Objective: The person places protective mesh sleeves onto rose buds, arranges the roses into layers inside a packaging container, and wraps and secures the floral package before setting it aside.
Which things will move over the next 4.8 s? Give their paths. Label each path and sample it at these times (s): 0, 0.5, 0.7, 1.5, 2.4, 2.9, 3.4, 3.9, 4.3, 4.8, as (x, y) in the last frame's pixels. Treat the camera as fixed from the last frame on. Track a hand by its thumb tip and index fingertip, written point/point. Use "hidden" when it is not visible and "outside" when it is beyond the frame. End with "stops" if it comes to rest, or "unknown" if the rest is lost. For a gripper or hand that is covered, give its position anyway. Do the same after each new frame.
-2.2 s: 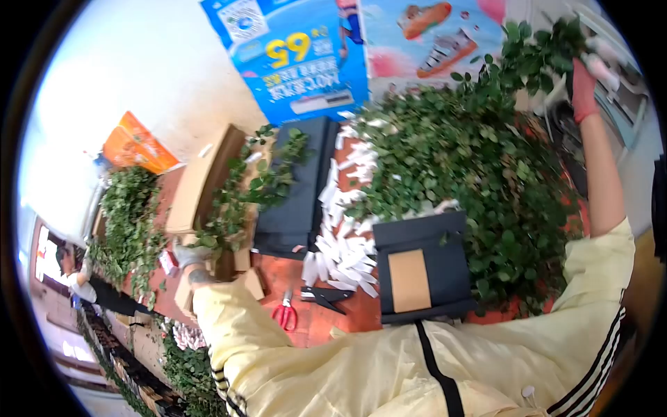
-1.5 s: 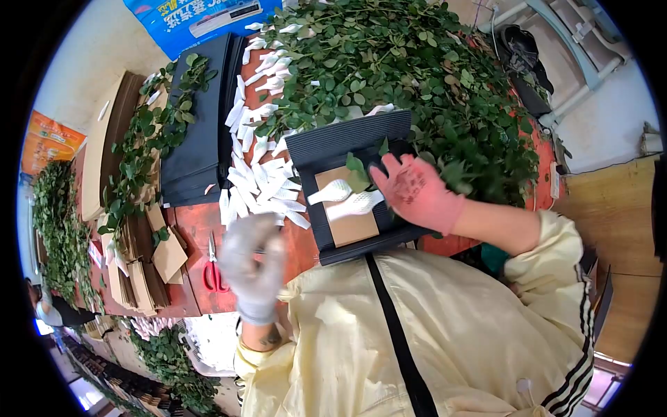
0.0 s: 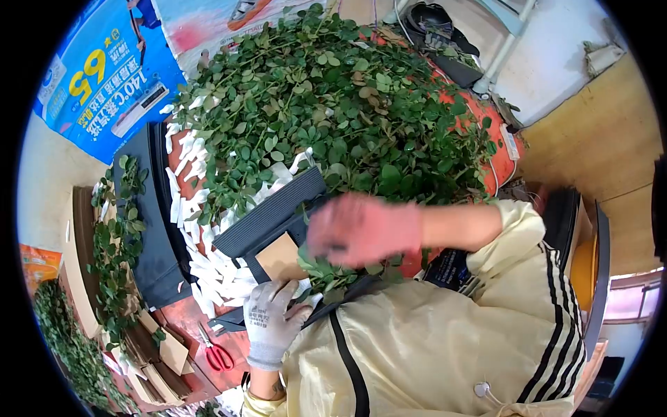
pair of leafy pink roses: (360, 269) (360, 269) (360, 269) (338, 214) (311, 263) (321, 258) (328, 257) (340, 254) (349, 252) (341, 226)
white mesh sleeve: hidden hidden hidden (310, 301) (271, 309) (277, 308) (283, 307) (294, 306) (301, 307) hidden
white mesh sleeve: hidden hidden hidden (297, 281) (255, 295) (262, 290) (267, 289) (277, 288) (285, 287) (288, 288)
left hand: (308, 309)/(293, 284) (306, 310)/(291, 284) (307, 310)/(293, 285) (253, 340)/(246, 330) (249, 287)/(238, 278) (249, 276)/(243, 267) (250, 267)/(250, 263) (252, 265)/(251, 260) (257, 268)/(253, 255) (228, 308)/(220, 298)
right hand: (332, 243)/(317, 237) (380, 153)/(367, 150) (384, 163)/(371, 160) (330, 277)/(307, 264) (285, 295)/(272, 286) (282, 284)/(289, 278) (291, 288)/(291, 285) (306, 286)/(297, 280) (316, 284)/(301, 278) (316, 281)/(286, 267)

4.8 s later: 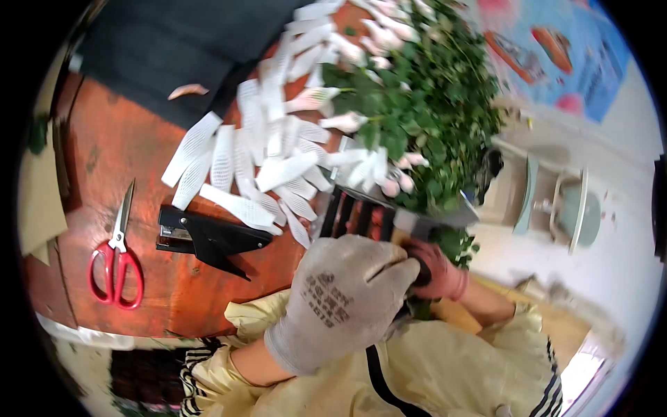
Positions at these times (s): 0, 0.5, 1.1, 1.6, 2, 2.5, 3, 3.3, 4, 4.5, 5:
pair of leafy pink roses: (443, 261) (414, 295) (415, 283) stops
pair of leafy pink roses: hidden hidden (381, 103) (381, 103) (370, 107) (394, 98) (513, 129) (552, 91) (579, 110) (589, 215) (554, 250)
left hand: (393, 286)/(407, 268) (402, 326)/(414, 312) (442, 319)/(446, 294) (366, 131)/(369, 87) (390, 87)/(383, 78) (375, 129)/(361, 94) (420, 96)/(397, 85) (611, 99)/(560, 57) unknown
right hand: (404, 286)/(394, 255) (413, 293)/(415, 265) (486, 123)/(487, 103) (490, 53)/(493, 38) (391, 117)/(391, 82) (444, 89)/(439, 71) (605, 159)/(608, 155) (595, 140)/(600, 126) (600, 152)/(604, 137) (600, 246)/(603, 237) (568, 245)/(576, 226)

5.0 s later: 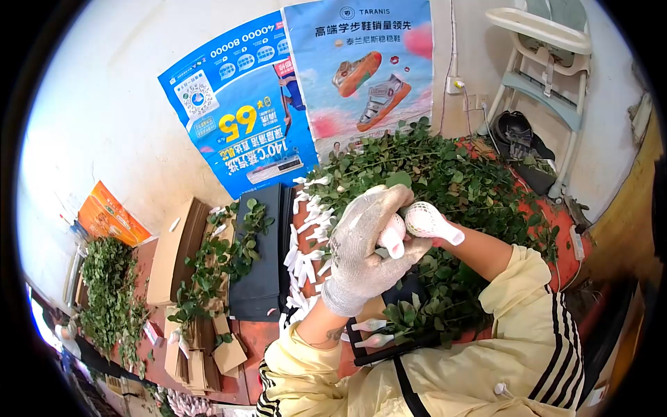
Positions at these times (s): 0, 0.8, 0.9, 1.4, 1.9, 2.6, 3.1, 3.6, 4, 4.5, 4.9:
pair of leafy pink roses: (404, 214) (426, 134) (454, 120) (426, 292) stops
leafy rose with sleeved bud: hidden hidden hidden (416, 219) (416, 219) (429, 217) (448, 111) (371, 172) (371, 172) hidden hidden
leafy rose with sleeved bud: hidden hidden hidden (397, 231) (397, 231) (397, 231) (397, 231) (397, 231) (406, 199) (467, 96) (360, 246)
white mesh sleeve: (393, 236) (375, 291) (374, 295) (367, 313) hidden hidden hidden hidden hidden hidden hidden
white mesh sleeve: (432, 223) (383, 276) (379, 280) (361, 297) hidden hidden hidden hidden hidden hidden hidden
left hand: (422, 244)/(405, 196) (375, 267)/(340, 222) (375, 305)/(366, 276) (389, 348)/(382, 327) (398, 330)/(383, 302) (395, 329)/(382, 301) (395, 331)/(382, 302) (394, 329)/(381, 302) (395, 331)/(383, 302) (394, 329)/(382, 300) (383, 330)/(375, 304)
right hand: (398, 197)/(365, 198) (428, 127)/(421, 109) (486, 60)/(484, 43) (429, 284)/(424, 280) (434, 302)/(418, 287) (413, 220)/(408, 215) (427, 114)/(416, 103) (369, 214)/(365, 208) (396, 192)/(396, 191) (471, 81)/(464, 71) (359, 250)/(345, 243)

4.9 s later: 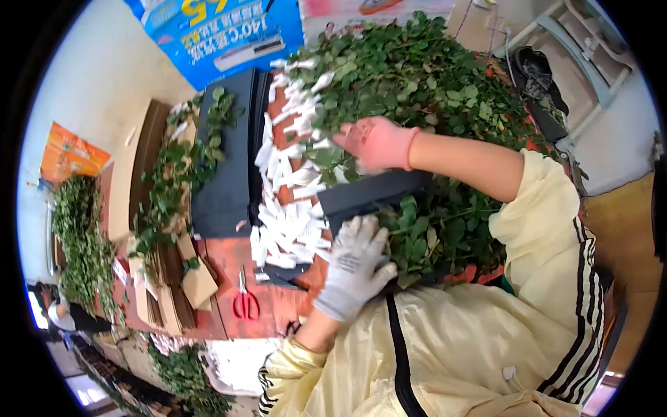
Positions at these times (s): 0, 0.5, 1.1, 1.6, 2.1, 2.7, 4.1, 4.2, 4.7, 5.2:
left hand: (388, 265)/(380, 229) (352, 281)/(346, 274) (357, 284)/(354, 277) (333, 293)/(333, 276) (369, 289)/(369, 269) (344, 279)/(342, 272) (352, 259)/(349, 245) (349, 258)/(349, 248) (308, 257)/(306, 248) (376, 271)/(372, 254)
right hand: (362, 151)/(342, 139) (406, 268)/(392, 252) (403, 268)/(394, 258) (403, 274)/(397, 269) (404, 267)/(389, 249) (399, 261)/(384, 247) (392, 244)/(383, 238) (392, 243)/(383, 236) (396, 243)/(381, 233) (395, 240)/(387, 212)

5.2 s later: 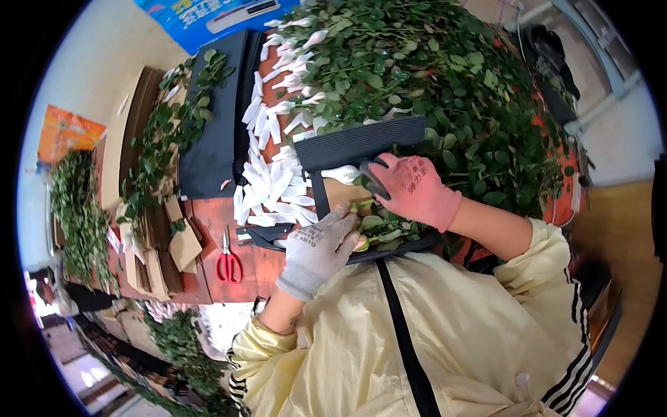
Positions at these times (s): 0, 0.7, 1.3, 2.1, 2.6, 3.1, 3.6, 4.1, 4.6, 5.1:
leafy rose with sleeved bud: hidden hidden hidden (346, 118) (368, 93) (443, 96) (586, 21) outside hidden outside
white mesh sleeve: (342, 174) (343, 190) hidden hidden hidden hidden hidden hidden hidden hidden
left hand: (355, 233)/(352, 214) (322, 200)/(320, 189) (259, 210)/(254, 190) (353, 212)/(348, 190) (352, 213)/(348, 188) (354, 209)/(351, 188) (354, 211)/(352, 190) (353, 211)/(349, 191) (296, 98)/(258, 35) (269, 104)/(250, 73)
right hand: (378, 200)/(371, 169) (379, 196)/(361, 177) (375, 193)/(364, 181) (312, 133)/(304, 127) (332, 98)/(329, 89) (411, 77)/(408, 69) unknown

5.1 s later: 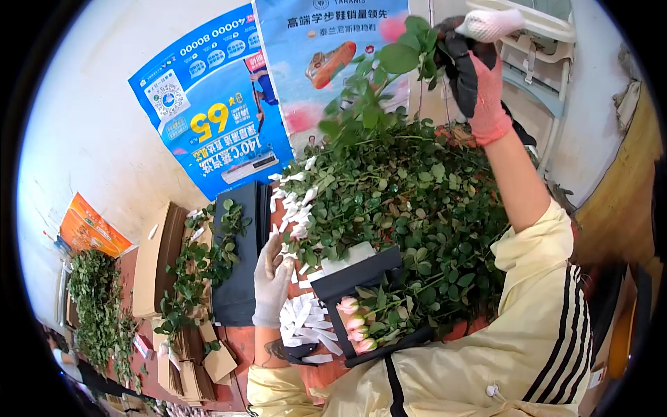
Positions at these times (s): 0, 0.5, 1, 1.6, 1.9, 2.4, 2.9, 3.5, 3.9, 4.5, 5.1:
leafy rose with sleeved bud: (391, 73) (361, 128) (343, 157) (343, 157) (343, 157) hidden hidden hidden hidden hidden hidden
leafy rose with sleeved bud: hidden hidden (338, 220) (338, 220) (343, 222) (295, 194) (322, 227) (330, 240) (337, 238) (423, 123) (430, 93)
left hand: (291, 259)/(275, 236) (318, 300)/(313, 281) (285, 322)/(282, 318) (290, 328)/(287, 322) (287, 325)/(284, 318) (258, 300)/(240, 269) (327, 271)/(311, 247) (358, 269)/(334, 239) (350, 269)/(318, 235) (293, 310)/(282, 291) (297, 308)/(282, 289)
right hand: (451, 41)/(447, 24) (341, 147)/(331, 136) (361, 241)/(353, 230) (344, 245)/(341, 243) (347, 223)/(344, 222) (340, 177)/(327, 166) (360, 210)/(345, 195) (363, 261)/(340, 235) (346, 253)/(332, 229) (442, 81)/(445, 79) (443, 55)/(431, 43)

